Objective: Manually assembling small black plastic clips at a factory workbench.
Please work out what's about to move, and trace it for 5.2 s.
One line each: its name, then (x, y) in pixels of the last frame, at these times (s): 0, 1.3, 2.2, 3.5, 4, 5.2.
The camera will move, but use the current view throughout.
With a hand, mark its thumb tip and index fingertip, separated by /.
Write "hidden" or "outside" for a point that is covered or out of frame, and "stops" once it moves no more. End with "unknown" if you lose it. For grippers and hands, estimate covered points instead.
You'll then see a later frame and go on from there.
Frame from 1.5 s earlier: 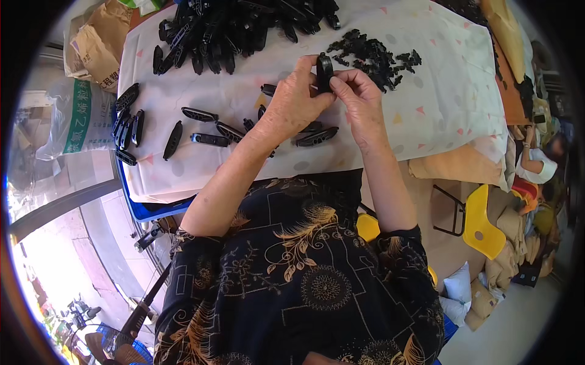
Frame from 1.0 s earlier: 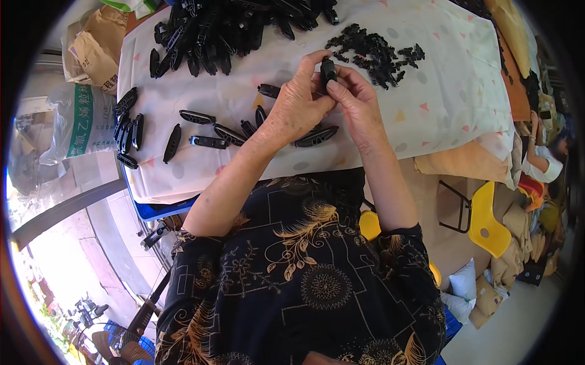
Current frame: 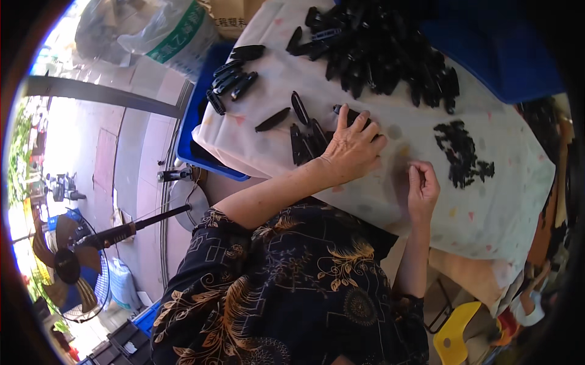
left hand: (376, 159)/(380, 141) (220, 62)/(218, 52) (261, 74)/(261, 59) (285, 63)/(281, 55) (380, 111)/(382, 100) (381, 160)/(382, 141)
right hand: (413, 168)/(411, 166) (398, 145)/(399, 145) (437, 124)/(449, 118) (484, 146)/(486, 141) (448, 139)/(455, 136) (422, 145)/(421, 137)

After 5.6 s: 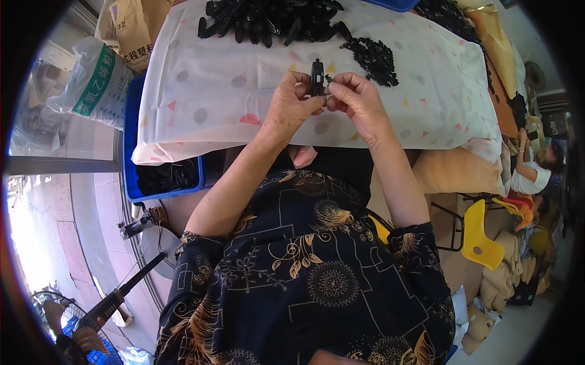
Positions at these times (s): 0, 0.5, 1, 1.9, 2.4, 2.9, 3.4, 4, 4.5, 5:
black plastic clip: (317, 78) (314, 82) (317, 88) hidden hidden (307, 99) (308, 89) (308, 95) (306, 99) (251, 108)
black plastic clip: (345, 31) (345, 31) (345, 31) (346, 32) (355, 26) (323, 71) (316, 74) (316, 81) (314, 82) (265, 92)
left hand: (325, 97)/(313, 82) (323, 100)/(309, 76) (323, 107)/(312, 79) (326, 39)/(334, 31) (340, 33)/(344, 28) (325, 70)/(327, 67) (322, 94)/(313, 66) (327, 100)/(315, 71) (320, 104)/(312, 71) (258, 109)/(257, 75)
right hand: (337, 83)/(334, 80) (324, 89)/(321, 85) (317, 96)/(316, 83) (370, 50)/(371, 48) (360, 52)/(360, 50) (358, 40)/(359, 39) (327, 82)/(325, 81) (326, 88)/(324, 88) (315, 92)/(309, 82) (284, 99)/(279, 92)

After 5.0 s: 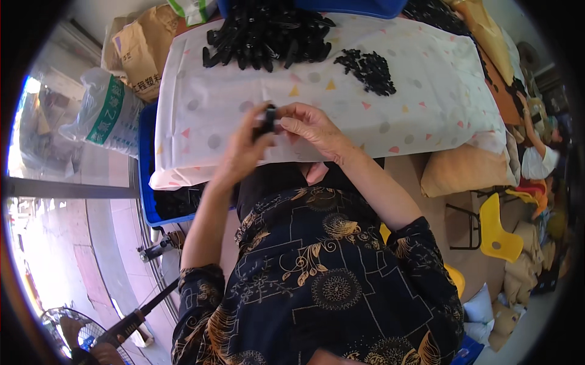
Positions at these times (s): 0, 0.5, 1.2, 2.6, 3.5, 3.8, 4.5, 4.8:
black plastic clip: hidden hidden hidden (305, 67) (333, 91) (318, 75) (296, 69) (300, 86)
black plastic clip: hidden hidden hidden hidden hidden hidden (312, 61) (321, 72)
left hand: (264, 133)/(260, 101) (137, 140)/(136, 141) (286, 69)/(278, 58) (315, 92)/(317, 82) (331, 120)/(331, 88) (323, 91)/(322, 74) (309, 53)/(307, 54) (318, 72)/(323, 72)
right hand: (288, 121)/(282, 114) (367, 86)/(377, 85) (369, 92)/(373, 87) (322, 90)/(326, 86) (329, 108)/(329, 101) (343, 84)/(345, 81) (356, 70)/(357, 66) (351, 79)/(354, 73)

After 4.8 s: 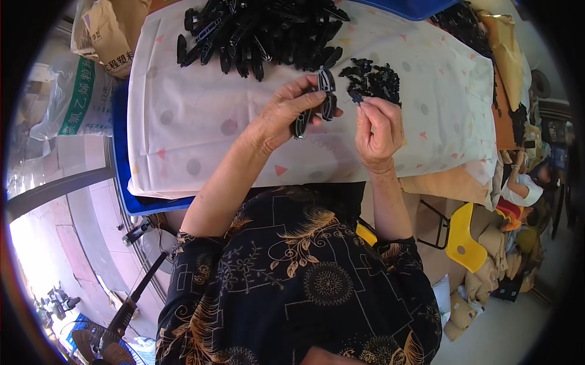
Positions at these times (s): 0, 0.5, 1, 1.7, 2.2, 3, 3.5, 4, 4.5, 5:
black plastic clip: (301, 122) (311, 146) (311, 162) (303, 131) (287, 131) (171, 127) stops
black plastic clip: (327, 93) (340, 127) (342, 147) (323, 113) (302, 115) (193, 104) stops
black plastic clip: hidden hidden hidden hidden hidden hidden (339, 80) (317, 88) (318, 97) (341, 106)
left hand: (323, 90)/(327, 86) (332, 117)/(344, 113) (345, 136)/(356, 134) (320, 136)/(318, 101) (300, 138)/(303, 100) (326, 65)/(324, 56) (338, 79)/(332, 72) (314, 92)/(311, 75) (319, 117)/(313, 89) (334, 124)/(341, 94)
right hand: (360, 104)/(365, 104) (361, 115)/(356, 111) (357, 133)/(354, 132) (320, 123)/(319, 104) (298, 128)/(298, 111) (382, 97)/(388, 95) (366, 92)/(365, 89) (325, 93)/(325, 89) (322, 104)/(321, 92) (337, 115)/(336, 107)

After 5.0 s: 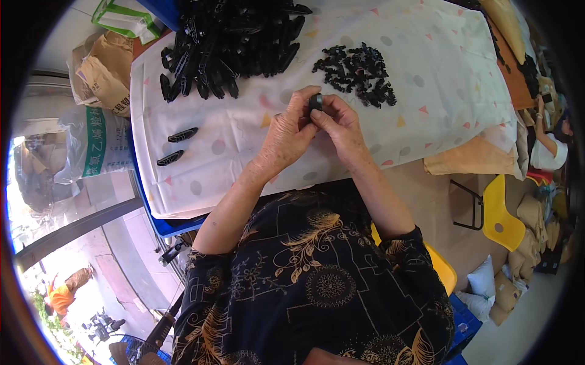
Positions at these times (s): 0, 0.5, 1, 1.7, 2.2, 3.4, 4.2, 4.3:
black plastic clip: (315, 103) hidden hidden (252, 117) (259, 116) (286, 117) hidden hidden
black plastic clip: (288, 57) (292, 53) (296, 50) (269, 85) (276, 88) (291, 98) (214, 126) (196, 123)
small black plastic insert: hidden hidden (343, 76) (283, 84) hidden hidden hidden hidden
left hand: (314, 122)/(313, 90) (287, 65)/(287, 60) (283, 65)/(284, 57) (273, 99)/(270, 84) (279, 100)/(274, 85) (303, 116)/(288, 94) (221, 138)/(210, 109) (205, 135)/(194, 108)
right hand: (313, 113)/(311, 105) (337, 88)/(342, 81) (349, 74)/(346, 69) (286, 85)/(286, 83) (292, 84)/(292, 86) (302, 100)/(301, 90) (256, 130)/(254, 115) (267, 123)/(265, 108)

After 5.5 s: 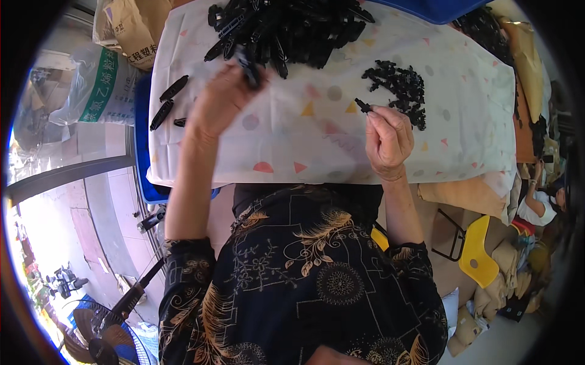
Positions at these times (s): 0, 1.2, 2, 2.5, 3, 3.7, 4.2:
black plastic clip: (250, 70) (323, 107) (338, 125) (245, 89) (271, 103) (307, 125) (313, 134)
black plastic clip: hidden (214, 50) (214, 50) (214, 50) (215, 45) (336, 101) (344, 115)
small black plastic insert: (364, 106) (335, 115) hidden hidden hidden hidden hidden
small black plastic insert: hidden hidden hidden hidden hidden (360, 104) (357, 118)
left hand: (233, 68)/(246, 58) (322, 119)/(323, 96) (331, 148)/(339, 108) (266, 84)/(258, 77) (215, 53)/(213, 41) (329, 104)/(333, 95) (334, 116)/(340, 109)
right hand: (371, 114)/(374, 113) (336, 124)/(339, 123) (333, 135)/(331, 124) (363, 102)/(366, 88) (374, 85)/(376, 82) (359, 111)/(362, 109) (365, 121)/(366, 118)

